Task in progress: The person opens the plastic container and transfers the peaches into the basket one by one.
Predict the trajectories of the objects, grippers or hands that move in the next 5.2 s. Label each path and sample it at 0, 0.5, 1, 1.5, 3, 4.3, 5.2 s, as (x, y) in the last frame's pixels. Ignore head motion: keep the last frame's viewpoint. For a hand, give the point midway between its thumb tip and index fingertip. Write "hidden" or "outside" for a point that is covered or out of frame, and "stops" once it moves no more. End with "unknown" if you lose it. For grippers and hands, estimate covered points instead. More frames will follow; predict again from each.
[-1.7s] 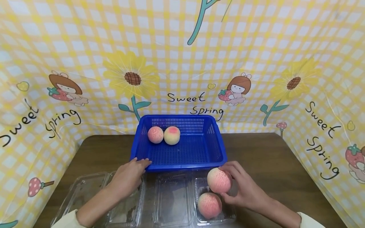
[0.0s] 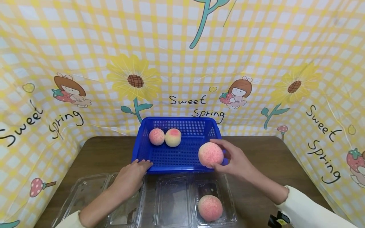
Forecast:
pink and cream peach: (210, 155) (205, 149) (196, 144) (186, 137) (153, 157) (155, 150) (155, 150)
right hand: (203, 153) (197, 147) (190, 143) (178, 137) (149, 149) (146, 148) (164, 143)

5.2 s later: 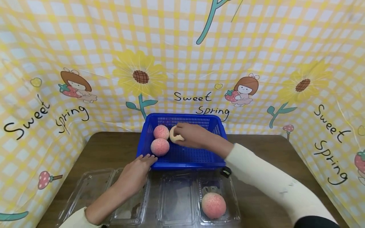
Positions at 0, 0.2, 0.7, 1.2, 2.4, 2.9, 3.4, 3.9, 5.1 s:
pink and cream peach: (214, 205) (214, 205) (214, 205) (213, 205) (215, 196) (215, 185) (212, 172) (205, 157) (182, 137)
right hand: (168, 140) (183, 149) (204, 192) (204, 204) (205, 195) (205, 184) (204, 173) (198, 157) (175, 137)

